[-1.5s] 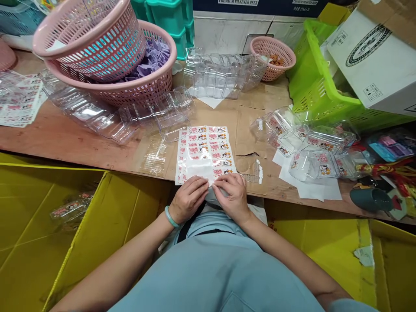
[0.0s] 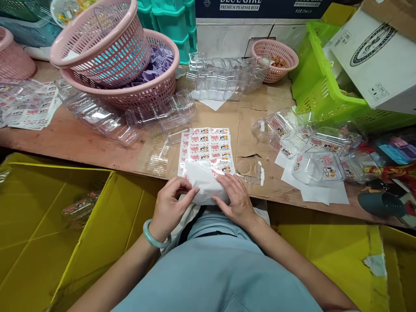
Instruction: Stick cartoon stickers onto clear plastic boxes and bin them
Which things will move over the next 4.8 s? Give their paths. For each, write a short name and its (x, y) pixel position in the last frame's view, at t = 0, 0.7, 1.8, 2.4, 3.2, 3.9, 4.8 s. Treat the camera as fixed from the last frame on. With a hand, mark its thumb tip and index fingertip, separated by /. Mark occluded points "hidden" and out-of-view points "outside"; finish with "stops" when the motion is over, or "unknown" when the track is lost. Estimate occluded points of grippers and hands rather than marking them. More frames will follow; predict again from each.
white sticker backing sheet: (206, 182) (203, 176) (215, 159) (214, 166) stops
clear plastic box: hidden hidden (177, 154) (201, 141) (201, 141) (214, 158) (215, 159)
cartoon sticker: hidden hidden (273, 137) (225, 142) (215, 133) (220, 158) (221, 158)
left hand: (197, 190)/(191, 192) (212, 183)/(213, 172) (202, 163)/(191, 148) (206, 155)/(208, 150) (186, 135)/(192, 128) (209, 149)/(215, 147) (210, 149)/(216, 146)
right hand: (215, 197)/(215, 178) (216, 184)/(215, 174) (273, 145)/(272, 136) (230, 144)/(226, 147) (220, 137)/(235, 108) (223, 154)/(224, 163) (219, 155)/(221, 166)

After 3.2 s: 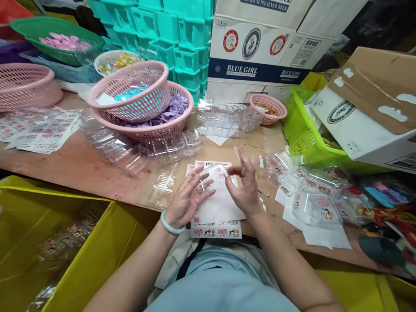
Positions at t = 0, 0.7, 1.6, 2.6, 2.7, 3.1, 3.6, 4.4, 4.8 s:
clear plastic box: (211, 180) (222, 197) (223, 197) (224, 197) (224, 197) (225, 198) (223, 197) (226, 196) (230, 196)
cartoon sticker: (225, 173) (228, 197) (229, 197) (230, 197) (230, 198) (228, 198) (226, 197) (226, 198) (230, 197)
left hand: (199, 175)/(203, 167) (218, 188)/(222, 183) (219, 188)/(223, 183) (220, 194)/(222, 183) (220, 195)/(222, 184) (218, 194)/(221, 183) (218, 193)/(221, 182) (227, 199)/(223, 184) (226, 199)/(220, 183)
right hand: (228, 177)/(243, 155) (232, 195)/(231, 202) (228, 194)/(229, 205) (229, 196)/(232, 208) (228, 198)/(231, 211) (235, 194)/(238, 205) (229, 195)/(232, 207) (230, 198)/(232, 205) (249, 192)/(252, 196)

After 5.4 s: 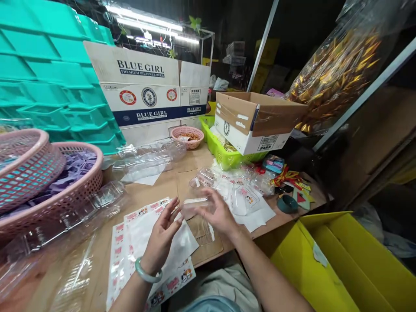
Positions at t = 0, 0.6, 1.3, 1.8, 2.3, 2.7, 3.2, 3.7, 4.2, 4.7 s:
white sticker backing sheet: (156, 245) (161, 242) (161, 250) (160, 253) (164, 254) (168, 258) (168, 254) (169, 249) (173, 251) (174, 251)
clear plastic box: (196, 206) (193, 188) hidden hidden hidden hidden hidden hidden hidden hidden
left hand: (180, 217)/(176, 200) (132, 241)/(123, 232) (145, 230)/(149, 224) (148, 240)/(149, 227) (145, 234)/(150, 228) (149, 232)/(153, 224) (150, 231)/(154, 224) (151, 231)/(156, 226) (148, 231)/(152, 225) (147, 234)/(152, 227)
right hand: (198, 208)/(203, 192) (182, 209)/(180, 197) (158, 237)/(159, 216) (154, 233)/(153, 224) (161, 228)/(157, 221) (164, 223)/(161, 224) (163, 226)/(158, 226) (162, 232)/(157, 230) (162, 230)/(162, 227) (177, 205)/(179, 206)

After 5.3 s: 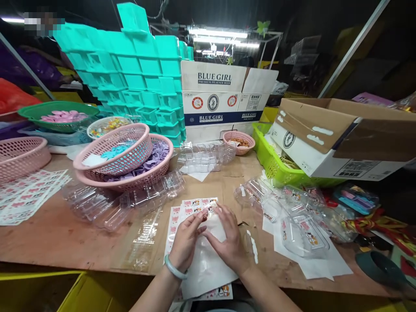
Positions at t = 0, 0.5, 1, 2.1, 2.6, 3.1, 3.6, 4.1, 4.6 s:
clear plastic box: hidden hidden (195, 175) (206, 226) (206, 227) (206, 225) (207, 225) (223, 229) (247, 234)
cartoon sticker: (209, 209) (206, 175) (207, 170) (212, 227) (211, 228) (211, 226) (210, 228) (223, 234) (246, 231)
left hand: (205, 214)/(210, 212) (194, 203)/(192, 195) (181, 203)/(177, 195) (198, 233)/(196, 220) (198, 233)/(196, 220) (201, 233)/(197, 221) (207, 232)/(198, 223) (220, 235)/(212, 220) (242, 223)/(239, 215)
right hand: (209, 227)/(212, 208) (195, 189)/(207, 175) (188, 182)/(207, 168) (215, 229)/(216, 239) (213, 229)/(215, 240) (213, 228)/(215, 239) (221, 224)/(221, 229) (234, 224)/(230, 214) (259, 228)/(253, 218)

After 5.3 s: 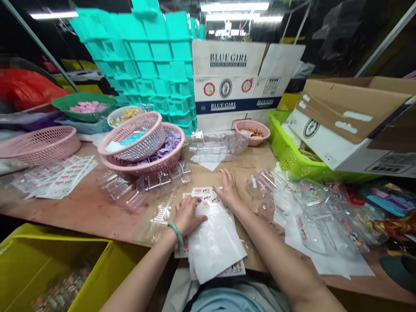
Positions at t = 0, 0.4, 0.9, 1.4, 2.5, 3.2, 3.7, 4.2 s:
white sticker backing sheet: (214, 238) (209, 226) (199, 225) (203, 234) (214, 234) stops
clear plastic box: hidden hidden hidden hidden hidden hidden (192, 185) (191, 194)
clear plastic box: hidden (184, 170) (183, 167) (191, 179) stops
cartoon sticker: hidden hidden hidden hidden (236, 188) (198, 192) (198, 165) hidden
left hand: (204, 214)/(201, 201) (196, 202)/(198, 204) (188, 204)/(191, 197) unknown
right hand: (216, 185)/(219, 171) (188, 178)/(189, 158) (197, 178)/(189, 158) (195, 214)/(194, 201) (242, 186)/(237, 185) (203, 189)/(203, 188) (204, 179)/(198, 162) (193, 202)/(197, 170)

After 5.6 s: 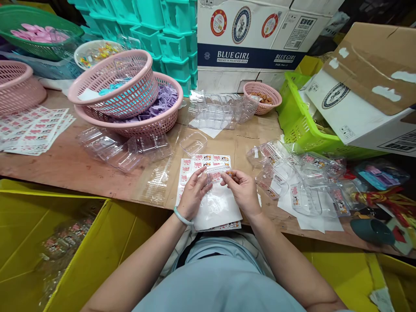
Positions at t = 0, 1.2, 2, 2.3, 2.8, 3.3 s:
white sticker backing sheet: (216, 204) (216, 204) (207, 193) (218, 184) (328, 245) (325, 256)
clear plastic box: (213, 176) (280, 179) (271, 173) hidden hidden hidden
cartoon sticker: (218, 176) (278, 182) hidden hidden hidden hidden
left hand: (206, 175)/(206, 168) (247, 186)/(245, 169) (196, 177)/(191, 174) (207, 175)/(206, 166) (290, 207)/(299, 197) (317, 212)/(346, 207)
right hand: (222, 174)/(223, 179) (280, 188)/(290, 173) (263, 176)/(280, 167) (235, 192)/(246, 169) (361, 254)/(354, 247) (358, 263)/(338, 255)

